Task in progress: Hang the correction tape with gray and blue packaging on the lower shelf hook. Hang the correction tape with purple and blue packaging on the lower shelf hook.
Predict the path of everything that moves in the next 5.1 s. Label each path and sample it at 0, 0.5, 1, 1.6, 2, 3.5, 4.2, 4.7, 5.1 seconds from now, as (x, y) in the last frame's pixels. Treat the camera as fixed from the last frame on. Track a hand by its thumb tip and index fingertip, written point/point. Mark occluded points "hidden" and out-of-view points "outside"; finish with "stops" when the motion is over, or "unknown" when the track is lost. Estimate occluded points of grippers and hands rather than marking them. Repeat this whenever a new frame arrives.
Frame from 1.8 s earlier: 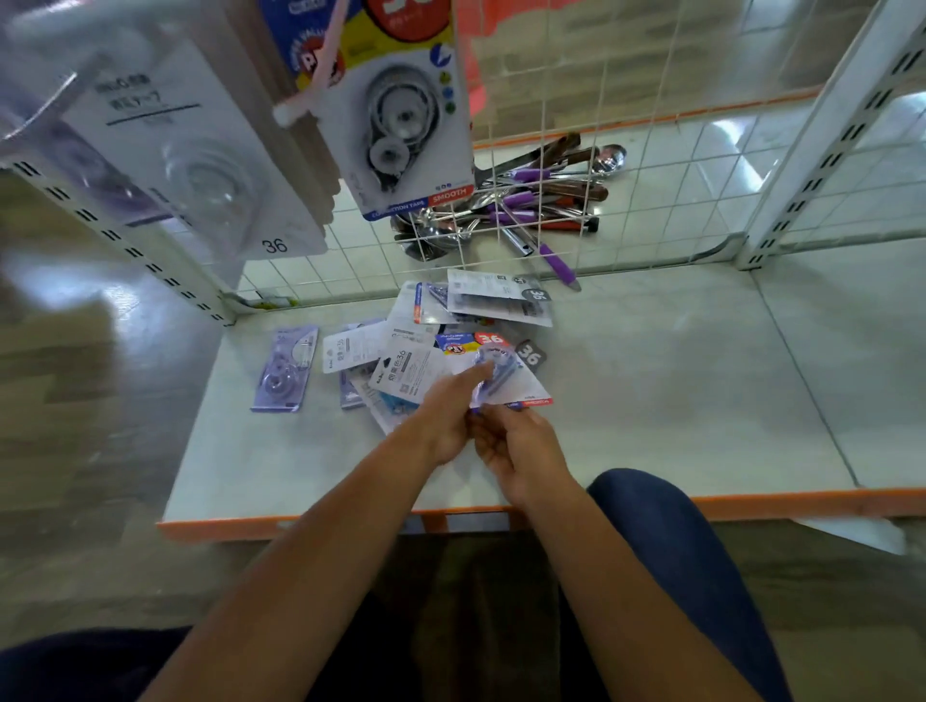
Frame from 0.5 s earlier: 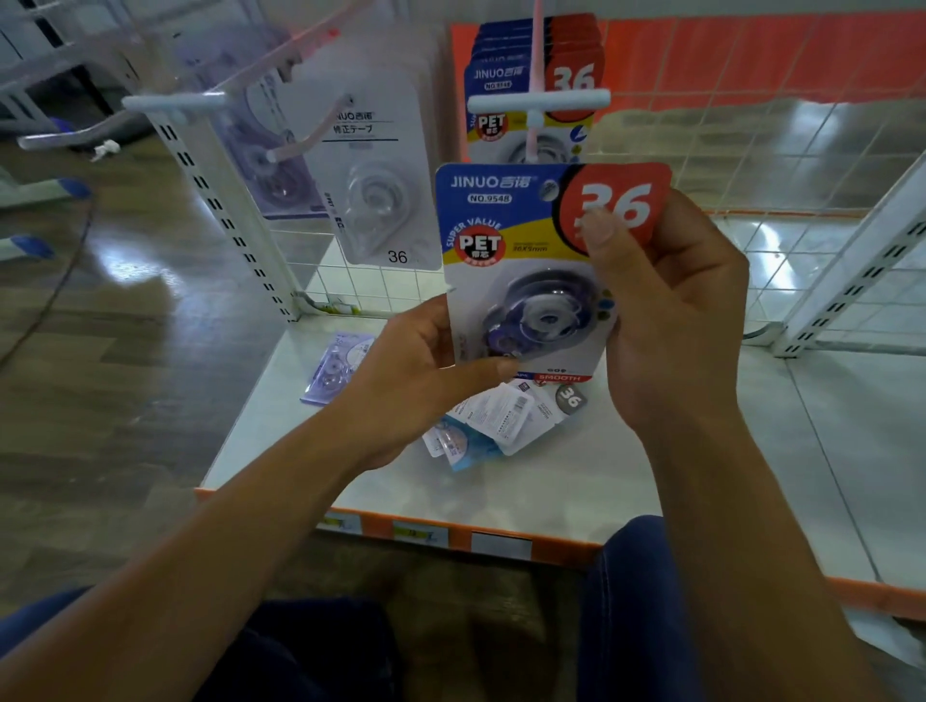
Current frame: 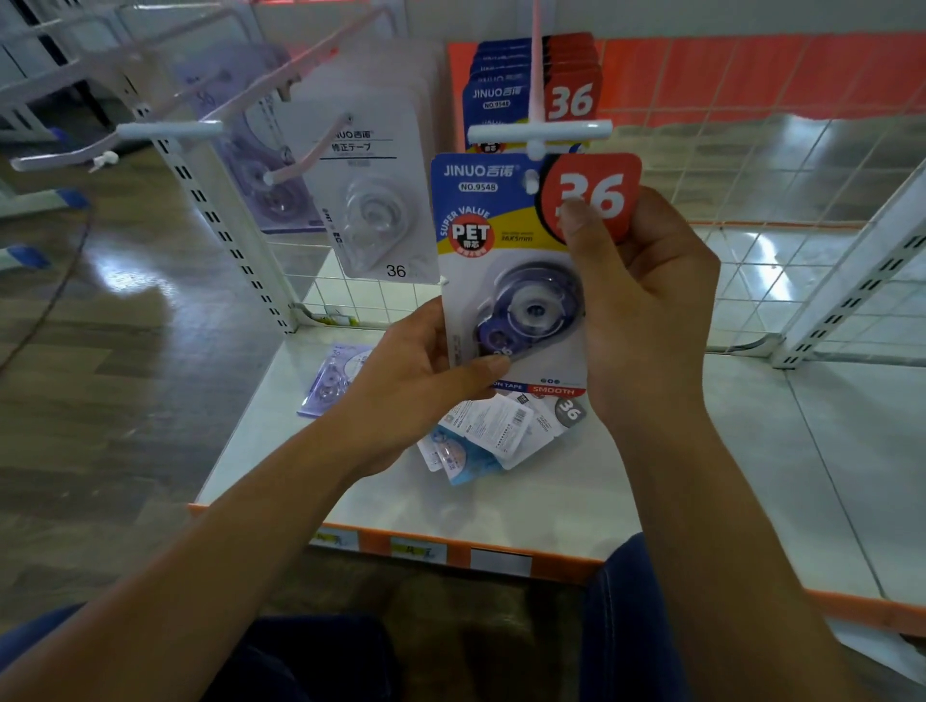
blue and red JINUO correction tape pack: (524, 272) (520, 185) stops
purple correction tape pack: (489, 424) (489, 424) (488, 421) (480, 397) (496, 395) (191, 301) (87, 270) (207, 198) (270, 146)
left hand: (504, 356)/(500, 311) (512, 257)/(497, 226) (488, 399)/(477, 388) (467, 419)/(440, 355) (508, 425)/(502, 408) (212, 324)/(209, 286) (99, 272)/(99, 257) (190, 201)/(207, 211) (250, 172)/(255, 182)
right hand: (563, 203)/(564, 182) (556, 119)/(575, 160) (503, 387)/(518, 367) (500, 407)/(495, 423) (514, 394)/(506, 386) (221, 244)/(216, 269) (87, 195)/(72, 236) (223, 145)/(218, 180) (270, 137)/(294, 152)

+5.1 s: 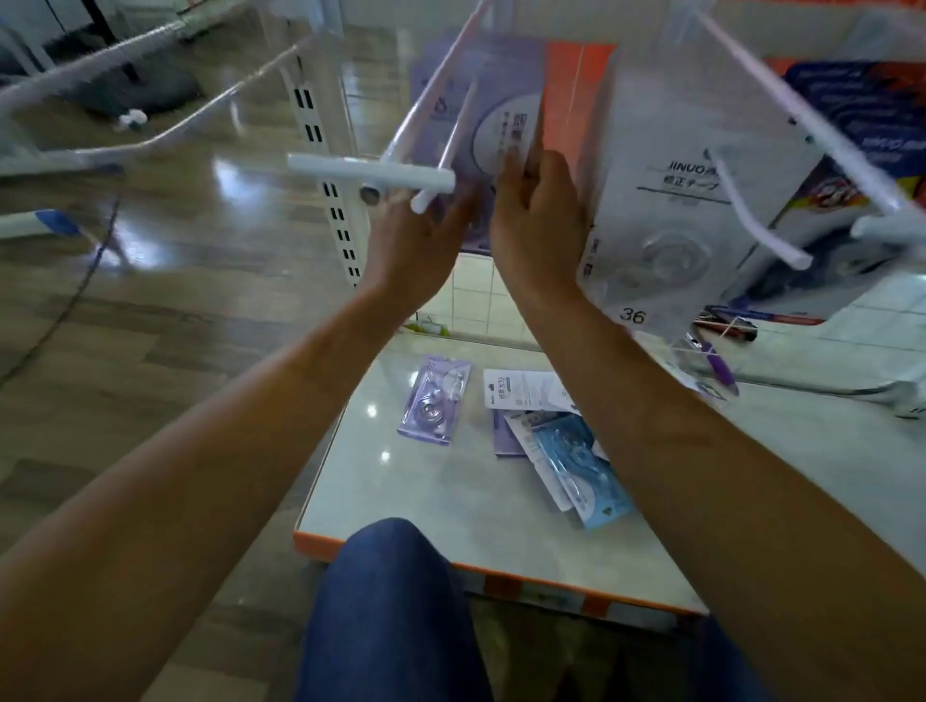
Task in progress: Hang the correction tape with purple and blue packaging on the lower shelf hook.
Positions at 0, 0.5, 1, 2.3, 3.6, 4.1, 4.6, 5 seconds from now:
purple correction tape pack: (434, 400) (438, 391) (461, 467) (472, 329) (475, 157) (482, 164) stops
light blue correction tape pack: (582, 469) (582, 469) (582, 469) (582, 469) (582, 469) (582, 469) (575, 468) (563, 473)
left hand: (469, 184)/(458, 193) (465, 446)/(451, 401) (465, 465)/(438, 449) (460, 384)/(437, 347) (458, 201)/(445, 208) (516, 427)/(505, 416) (565, 499)/(561, 496) (545, 497)/(520, 478)
right hand: (512, 148)/(517, 163) (487, 442)/(478, 419) (496, 453)/(494, 446) (500, 290)/(485, 286) (497, 125)/(511, 147) (549, 422)/(561, 404) (580, 501)/(602, 491) (595, 496)/(593, 465)

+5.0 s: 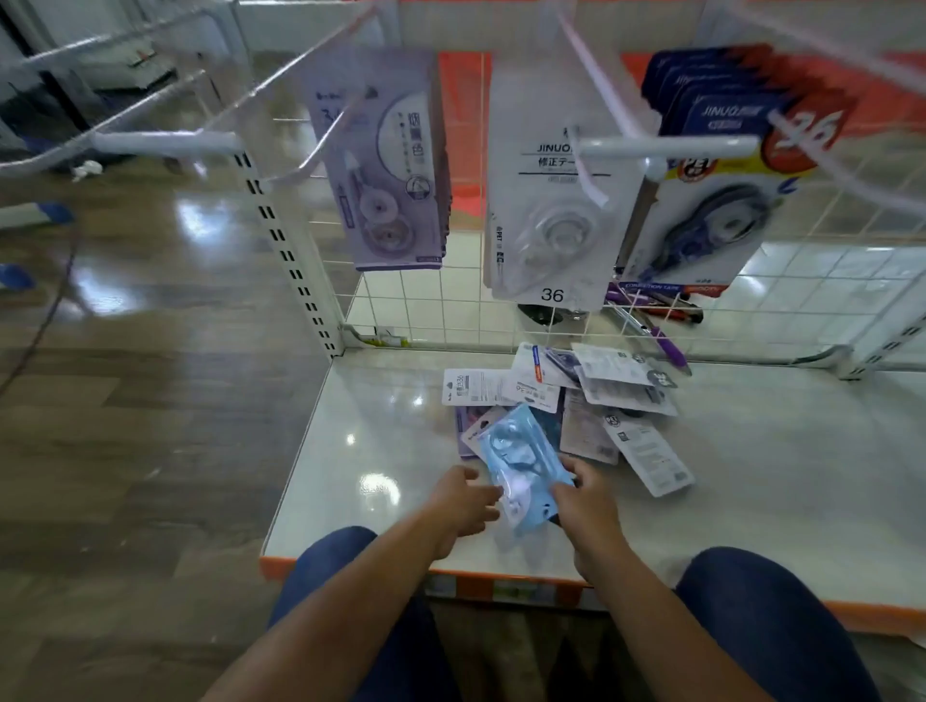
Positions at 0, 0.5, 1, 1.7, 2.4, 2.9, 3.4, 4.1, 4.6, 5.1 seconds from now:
light blue correction tape pack: (524, 466) (462, 435) (499, 450) hidden hidden hidden hidden hidden hidden hidden
left hand: (503, 489)/(481, 475) (453, 453)/(396, 384) (492, 485)/(477, 428) unknown
right hand: (552, 482)/(548, 453) (502, 371)/(511, 402) (579, 296)/(579, 295) unknown

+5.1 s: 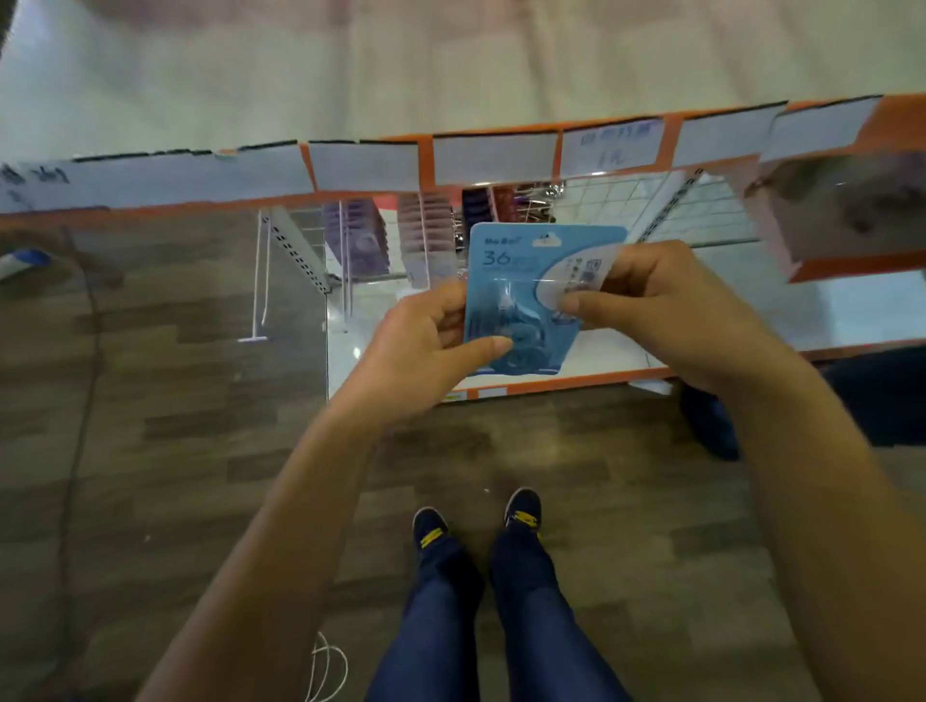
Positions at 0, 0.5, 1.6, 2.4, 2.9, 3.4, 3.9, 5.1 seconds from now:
light blue correction tape pack: (532, 297) (501, 340) (433, 330) (295, 352) (288, 339) (278, 333) (279, 334) (285, 225)
left hand: (505, 342)/(511, 296) (481, 364)/(482, 331) (424, 343)/(423, 333) (281, 360)/(280, 352) (268, 341)/(272, 339) (259, 335)/(263, 334) (262, 337)/(266, 332) (305, 255)/(281, 260)
right hand: (549, 298)/(543, 282) (507, 338)/(506, 327) (447, 332)/(441, 325) (302, 350)/(298, 344) (291, 336)/(291, 327) (284, 329)/(281, 319) (282, 331)/(281, 322) (349, 295)/(346, 273)

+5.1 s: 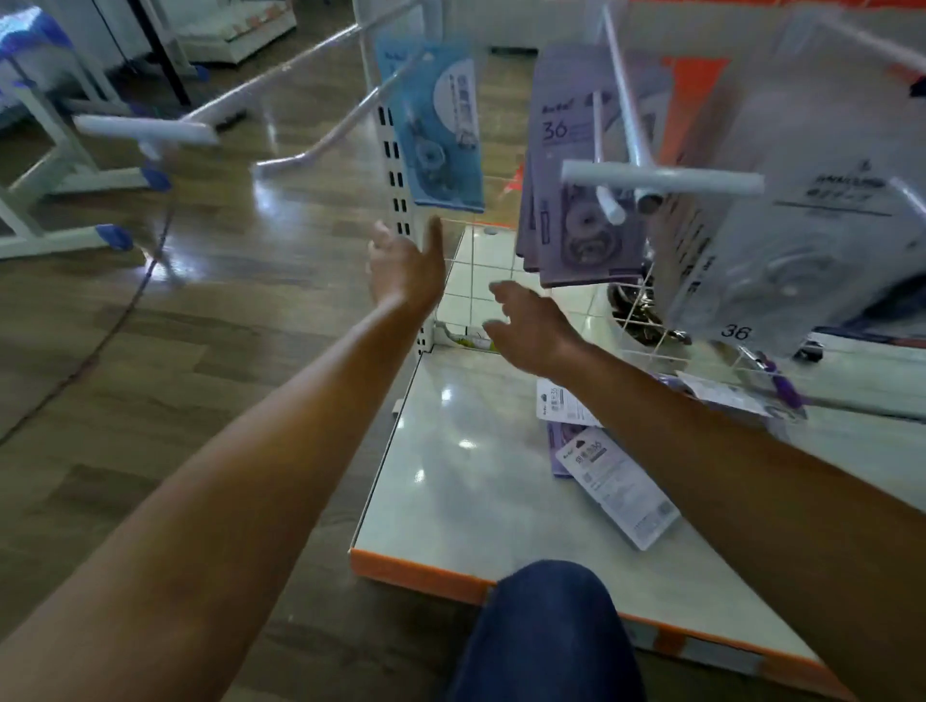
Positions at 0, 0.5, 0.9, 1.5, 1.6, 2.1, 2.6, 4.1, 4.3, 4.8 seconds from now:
purple correction tape pack: (618, 486) (596, 472) (610, 468) (594, 452) (575, 444) (577, 370) (578, 314) (569, 213) stops
light blue correction tape pack: hidden (645, 466) (645, 466) (645, 466) (645, 466) (645, 466) (645, 466) (645, 466) (642, 494) (635, 505)
purple correction tape pack: (561, 446) (561, 446) (561, 446) (561, 446) (561, 446) (561, 446) (561, 446) (561, 446) (561, 456) (558, 464)
left hand: (435, 218)/(386, 231) (581, 485)/(583, 482) (595, 507)/(602, 464) (608, 488)/(594, 467) (591, 488)/(580, 467) (557, 449)/(553, 407) (553, 399)/(550, 359) (591, 524)/(585, 485) (581, 475)/(569, 470) (577, 478)/(533, 450)
right hand: (490, 322)/(493, 284) (603, 516)/(622, 464) (623, 511)/(631, 499) (622, 495)/(604, 472) (606, 490)/(587, 467) (636, 329)/(611, 334) (640, 245)/(614, 272) (621, 529)/(625, 490) (620, 530)/(617, 507) (607, 534)/(667, 520)

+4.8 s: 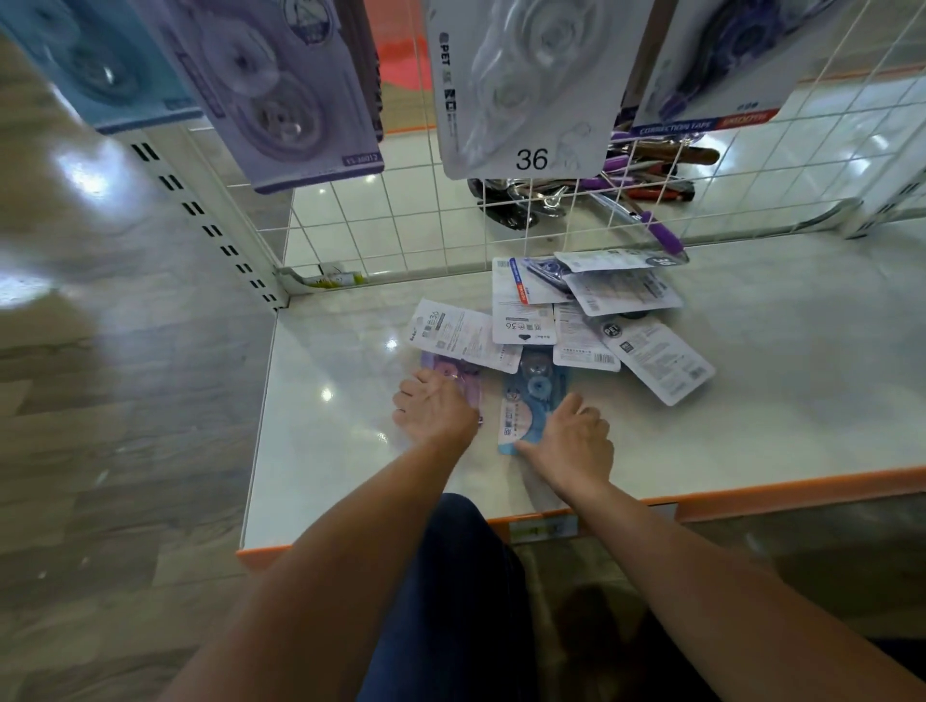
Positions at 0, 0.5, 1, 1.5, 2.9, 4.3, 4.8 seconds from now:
light blue correction tape pack: (532, 401) (542, 414) (608, 393) (575, 325) outside outside outside
purple correction tape pack: (453, 385) (460, 421) (467, 421) (463, 458) stops
left hand: (472, 393)/(420, 379) (484, 438)/(439, 433) (471, 447)/(467, 432) (571, 397)/(517, 299) outside (272, 264)/(250, 269) (434, 436)/(424, 441)
right hand: (512, 440)/(568, 405) (558, 435)/(570, 429) (644, 375)/(628, 367) (559, 251)/(559, 251) unknown

